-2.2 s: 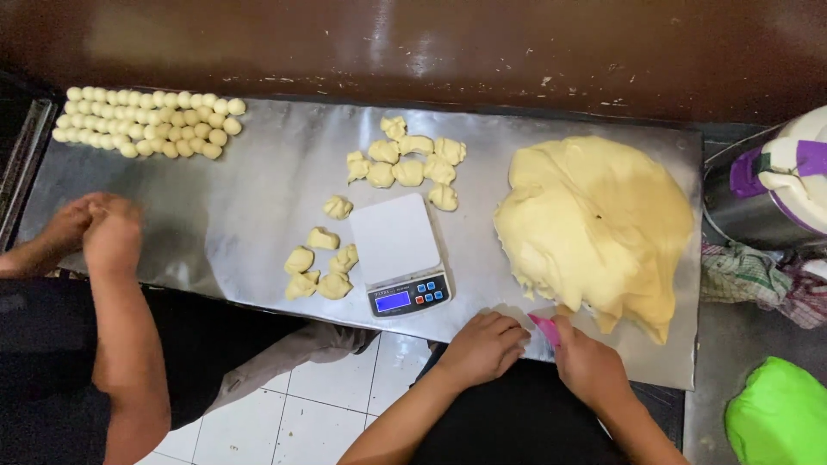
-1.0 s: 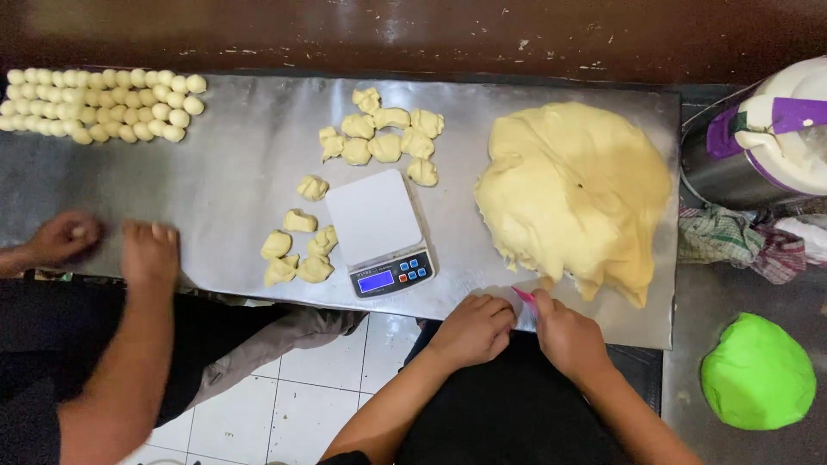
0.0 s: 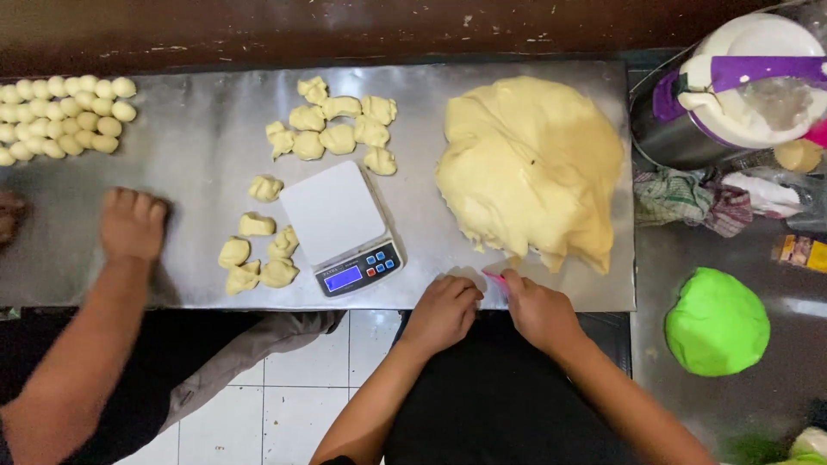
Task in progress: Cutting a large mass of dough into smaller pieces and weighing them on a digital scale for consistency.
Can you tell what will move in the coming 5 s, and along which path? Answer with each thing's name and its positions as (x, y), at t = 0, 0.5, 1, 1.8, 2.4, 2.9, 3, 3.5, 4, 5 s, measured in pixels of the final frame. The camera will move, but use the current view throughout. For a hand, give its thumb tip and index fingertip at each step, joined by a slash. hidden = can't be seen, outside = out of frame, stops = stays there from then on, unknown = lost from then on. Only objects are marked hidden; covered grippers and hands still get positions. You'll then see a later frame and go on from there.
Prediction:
pink dough scraper: (496, 282) (498, 285) (516, 282) (564, 211) (577, 234) (554, 231) (545, 227) (504, 225) (510, 248) (480, 264)
small dough piece: hidden hidden hidden hidden hidden hidden hidden hidden (471, 252) (339, 223)
left hand: (473, 306)/(478, 299) (484, 319)/(483, 314) (481, 316)/(484, 309) (490, 297)/(497, 276) (501, 278)/(507, 245) (480, 283)/(485, 252) (493, 276)/(499, 244) (511, 259)/(514, 250) (464, 274)/(467, 270) (346, 237)/(327, 222)
right hand: (512, 295)/(508, 277) (517, 304)/(513, 285) (519, 291)/(523, 272) (573, 222)/(573, 191) (585, 244)/(587, 215) (565, 242)/(565, 215) (555, 238)/(554, 210) (519, 236)/(512, 229) (522, 265)/(522, 243) (485, 277)/(488, 254)

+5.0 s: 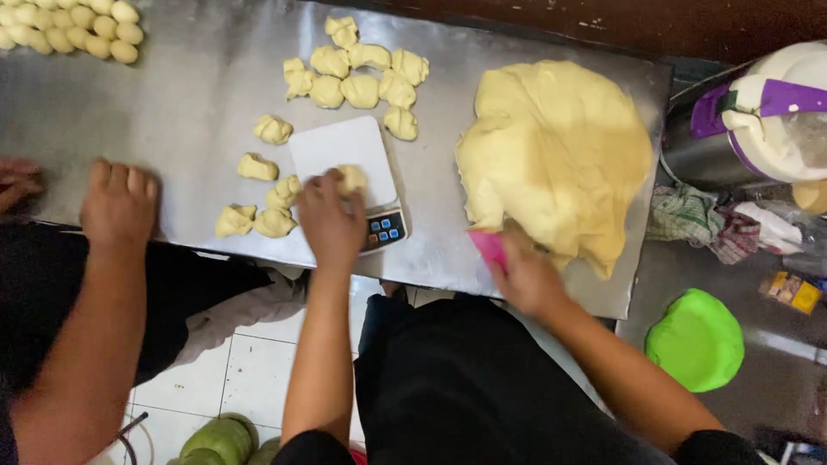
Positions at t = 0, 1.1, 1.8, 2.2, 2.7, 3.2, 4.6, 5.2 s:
pink dough scraper: (488, 248) (469, 215) (495, 230) (484, 247) (478, 235) (494, 264) (480, 267) (480, 265)
small dough piece: (349, 181) (345, 183) (354, 185) (462, 235) (456, 232) (350, 182) stops
small dough piece: hidden (467, 238) (354, 143) (354, 143) (354, 143) (354, 143) (383, 208) (394, 200)
left hand: (356, 196)/(339, 177) (469, 259)/(460, 241) (357, 196)/(343, 178) (471, 249)/(457, 223) (468, 249)/(459, 221) (374, 186)/(339, 163) (382, 220)/(378, 206) (389, 203)/(387, 200)
right hand: (492, 263)/(498, 240) (482, 233)/(478, 212) (503, 251)/(508, 219) (483, 251)/(489, 222) (475, 246)/(486, 220) (497, 276)/(510, 254) (487, 279)/(497, 254) (488, 277)/(497, 256)

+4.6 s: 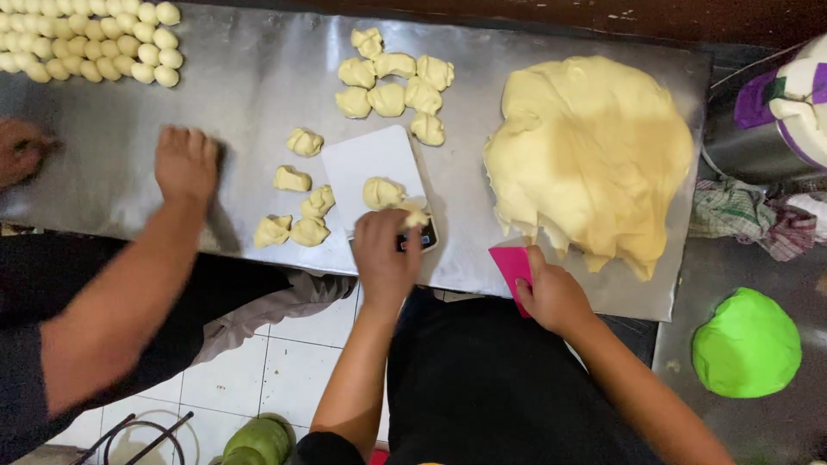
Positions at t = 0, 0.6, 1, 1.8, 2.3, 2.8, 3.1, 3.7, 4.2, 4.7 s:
pink dough scraper: (512, 271) (511, 270) (512, 264) (514, 266) (514, 267) (516, 266) (521, 263) (511, 215) (495, 192) (520, 260)
small dough piece: (382, 194) (382, 194) (382, 194) (386, 191) (461, 151) (459, 164) stops
small dough piece: (413, 216) (424, 208) (467, 224) (456, 193) stops
small dough piece: hidden hidden hidden hidden hidden hidden hidden hidden (490, 218) (419, 200)
left hand: (413, 228)/(409, 215) (419, 210)/(418, 208) (462, 223)/(461, 220) (396, 206)/(364, 175) (457, 161)/(449, 148) (461, 182)/(458, 167) (485, 210)/(484, 191) (505, 235)/(503, 217) (496, 243)/(487, 228) (432, 211)/(412, 199)
right hand: (519, 283)/(529, 258) (521, 282)/(529, 260) (523, 285)/(530, 264) (525, 285)/(534, 264) (527, 285)/(533, 265) (528, 285)/(536, 264) (530, 281)/(539, 264) (517, 232)/(520, 210) (499, 204)/(505, 193) (519, 277)/(533, 245)

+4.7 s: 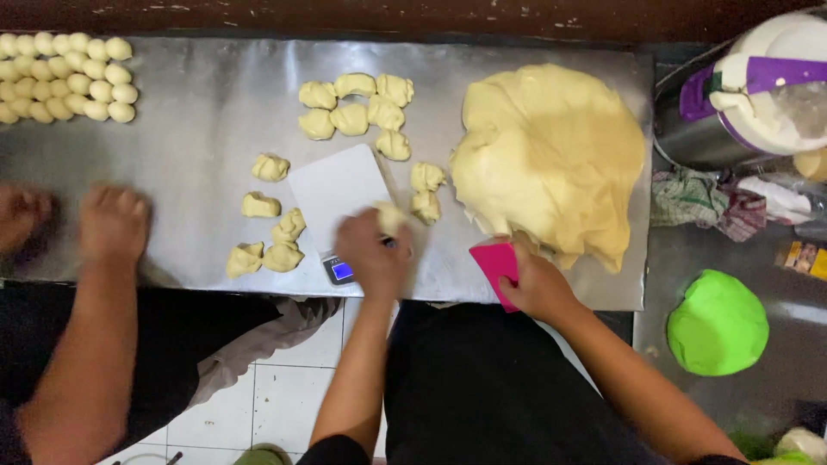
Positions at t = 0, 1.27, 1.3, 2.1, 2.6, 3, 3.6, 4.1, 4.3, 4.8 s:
pink dough scraper: (495, 266) (487, 271) (487, 271) (493, 275) (596, 239) (564, 231) (543, 233) (537, 263) (534, 275) (446, 269)
small dough piece: (390, 217) hidden hidden (340, 206) stops
small dough piece: hidden hidden hidden hidden hidden hidden (524, 242) (489, 256) (476, 259) (474, 257)
left hand: (404, 227)/(383, 216) (420, 293)/(402, 257) (420, 293)/(402, 257) (356, 214)/(330, 202) (546, 265)/(558, 243) (565, 253)/(570, 247) (534, 279)/(533, 250) (477, 281)/(480, 253) (458, 283)/(453, 258) (443, 279)/(439, 275)
right hand: (495, 284)/(506, 251) (499, 290)/(500, 260) (499, 290)/(500, 260) (506, 294)/(508, 265) (607, 254)/(611, 229) (581, 250)/(571, 225) (561, 248)/(554, 231) (534, 271)/(552, 240) (534, 293)/(552, 270) (454, 289)/(457, 261)

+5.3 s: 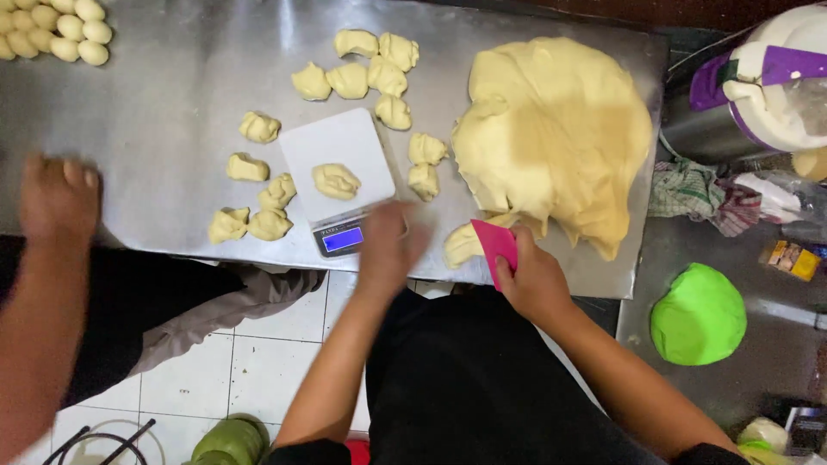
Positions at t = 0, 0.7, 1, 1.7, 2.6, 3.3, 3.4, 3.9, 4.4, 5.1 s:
pink dough scraper: (495, 247) (469, 234) (505, 264) (521, 268) (504, 243) (501, 247) (498, 257) (534, 276) (522, 203) (506, 206)
small dough piece: (336, 181) (336, 181) (334, 177) (441, 114) (433, 115) stops
small dough piece: (463, 244) (408, 187) (350, 140) (350, 140) (350, 140) (481, 238) (473, 243) (449, 83) (443, 85) (443, 85)
small dough piece: hidden hidden (489, 229) (489, 229) (342, 181) (340, 189) stops
left hand: (422, 229)/(412, 208) (412, 203)/(389, 179) (355, 174)/(314, 156) (448, 130)/(436, 109) (365, 179)/(329, 171) (488, 248)/(482, 223) (480, 250)/(476, 231) (451, 92)/(441, 81) (521, 229)/(516, 200) (478, 231)/(483, 219)
right hand: (501, 260)/(512, 236) (471, 243)/(485, 205) (508, 274)/(521, 253) (527, 280)/(536, 258) (505, 256)/(520, 234) (497, 256)/(511, 229) (498, 266)/(509, 237) (540, 288)/(551, 267) (531, 221)/(530, 200) (526, 225)/(524, 212)

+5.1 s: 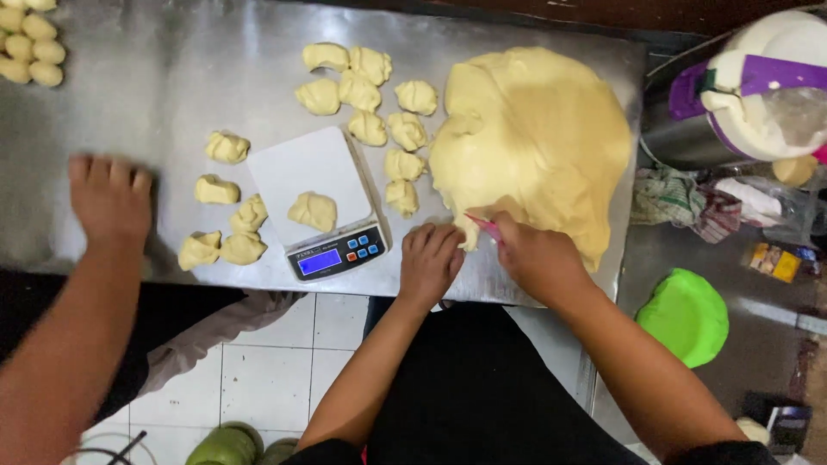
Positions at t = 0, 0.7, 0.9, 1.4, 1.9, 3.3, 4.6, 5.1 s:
pink dough scraper: (485, 226) (465, 226) (469, 245) (477, 273) (463, 217) (490, 278) (501, 286) (485, 259)
small dough piece: (313, 211) (313, 211) (313, 211) (377, 224) (438, 237) (308, 201) (342, 187) (461, 253)
small dough piece: (467, 232) (451, 243) (449, 247) (329, 173) (325, 179) (408, 99) (424, 65) (424, 65)
left hand: (458, 248)/(463, 236) (452, 263)/(446, 244) (451, 265)/(443, 248) (353, 193)/(313, 169) (442, 254)/(432, 229) (415, 121)/(400, 88) (349, 193)/(335, 163) (467, 256)/(467, 241)
right hand: (506, 245)/(503, 232) (478, 243)/(477, 218) (472, 254)/(471, 224) (482, 284)/(489, 255) (476, 234)/(473, 218) (501, 296)/(505, 276) (511, 306)/(516, 286) (491, 280)/(499, 259)

